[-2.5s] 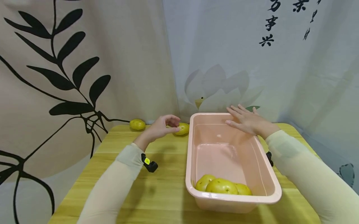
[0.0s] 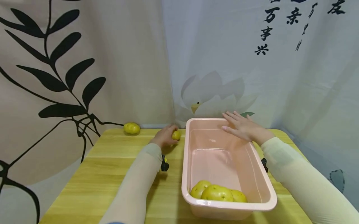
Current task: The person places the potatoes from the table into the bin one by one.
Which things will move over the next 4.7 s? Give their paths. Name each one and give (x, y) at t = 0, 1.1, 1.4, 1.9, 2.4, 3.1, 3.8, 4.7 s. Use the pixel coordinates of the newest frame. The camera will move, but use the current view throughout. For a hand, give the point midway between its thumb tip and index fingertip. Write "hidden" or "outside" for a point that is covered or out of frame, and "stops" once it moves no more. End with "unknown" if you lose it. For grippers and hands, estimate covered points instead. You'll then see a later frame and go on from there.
yellow potato: (175, 135) (171, 138) (170, 139) (167, 144) (166, 150) (162, 154) (158, 152) (152, 151)
left hand: (175, 136) (172, 138) (171, 139) (170, 143) (169, 149) (166, 153) (164, 152) (155, 143)

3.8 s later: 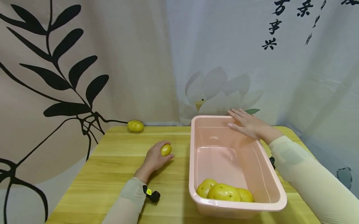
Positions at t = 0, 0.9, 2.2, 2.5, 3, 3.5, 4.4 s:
yellow potato: (164, 151) (158, 150) (160, 148) (162, 148) (168, 149) (173, 144) (193, 139)
left hand: (169, 150) (160, 141) (161, 137) (163, 137) (169, 138) (174, 133) (193, 128)

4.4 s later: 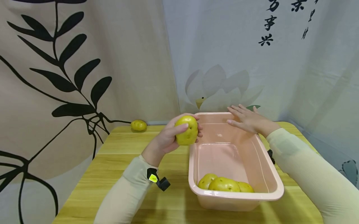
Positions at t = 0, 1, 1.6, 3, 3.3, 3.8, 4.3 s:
yellow potato: (186, 131) (216, 140) (222, 156) (220, 165) stops
left hand: (191, 123) (224, 137) (233, 153) (231, 162) (231, 162) (232, 160) (231, 155)

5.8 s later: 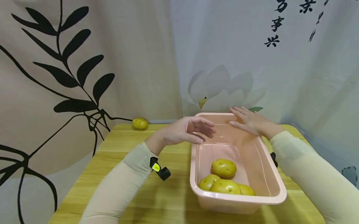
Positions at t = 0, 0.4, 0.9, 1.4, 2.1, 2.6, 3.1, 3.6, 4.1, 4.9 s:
yellow potato: (140, 124) (140, 124) (140, 124) (140, 124) (140, 124) (142, 124) (143, 123) (142, 124) (143, 125) (147, 128)
left hand: (205, 135) (190, 129) (171, 124) (155, 123) (141, 127) (140, 125) (142, 125) (143, 126) (143, 127) (146, 130)

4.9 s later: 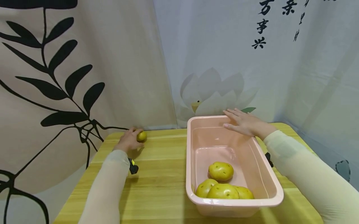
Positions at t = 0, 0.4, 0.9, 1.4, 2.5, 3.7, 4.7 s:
yellow potato: (140, 136) (141, 137) (142, 137) (144, 139) (146, 141) (151, 156) (156, 167)
left hand: (141, 137) (142, 136) (143, 136) (144, 138) (148, 139) (156, 154) (162, 165)

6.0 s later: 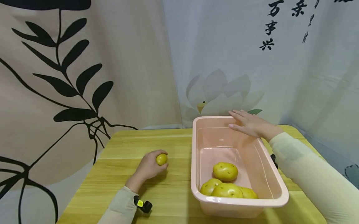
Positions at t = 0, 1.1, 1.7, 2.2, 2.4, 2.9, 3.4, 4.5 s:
yellow potato: (160, 161) (159, 157) (160, 154) (166, 149) (170, 146) (183, 141) (201, 138) (223, 149)
left hand: (165, 159) (164, 150) (165, 147) (170, 142) (175, 139) (189, 136) (208, 134) (234, 148)

